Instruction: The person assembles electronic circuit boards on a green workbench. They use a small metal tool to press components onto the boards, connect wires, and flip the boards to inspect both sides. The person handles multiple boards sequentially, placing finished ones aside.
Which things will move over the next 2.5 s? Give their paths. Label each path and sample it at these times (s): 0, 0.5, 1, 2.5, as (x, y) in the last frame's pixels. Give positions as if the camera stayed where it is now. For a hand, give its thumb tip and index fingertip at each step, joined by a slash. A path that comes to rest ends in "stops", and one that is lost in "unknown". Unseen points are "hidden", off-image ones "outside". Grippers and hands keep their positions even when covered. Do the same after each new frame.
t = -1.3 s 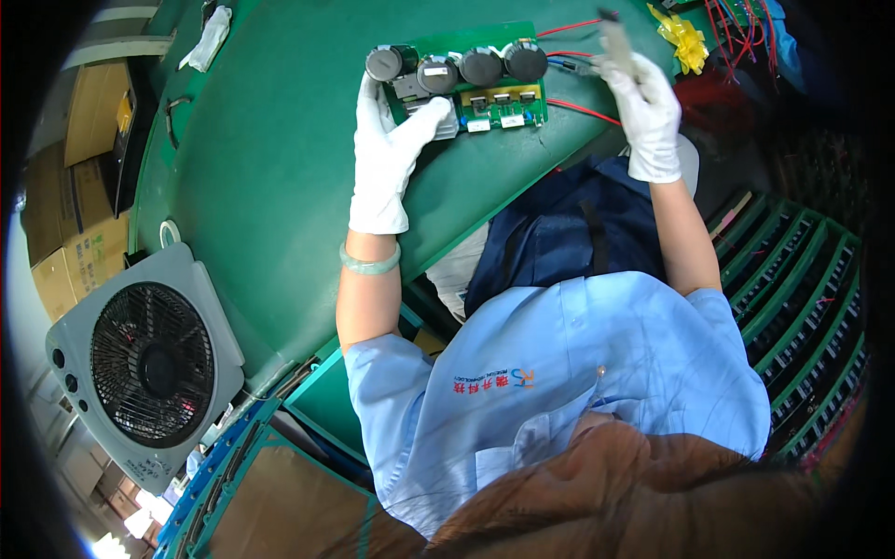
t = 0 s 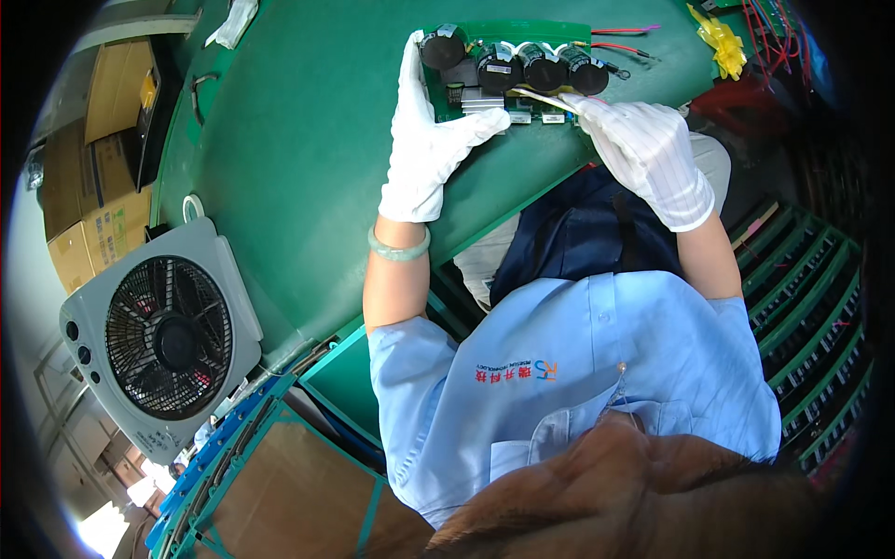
small flat brush with pale handle: (545, 99) (542, 98) (548, 101) (595, 96)
left hand: (507, 122)/(419, 48) (508, 122)/(419, 45) (505, 122)/(414, 44) (486, 94)/(410, 51)
right hand: (593, 123)/(581, 100) (594, 124)/(579, 98) (602, 126)/(585, 100) (634, 134)/(627, 112)

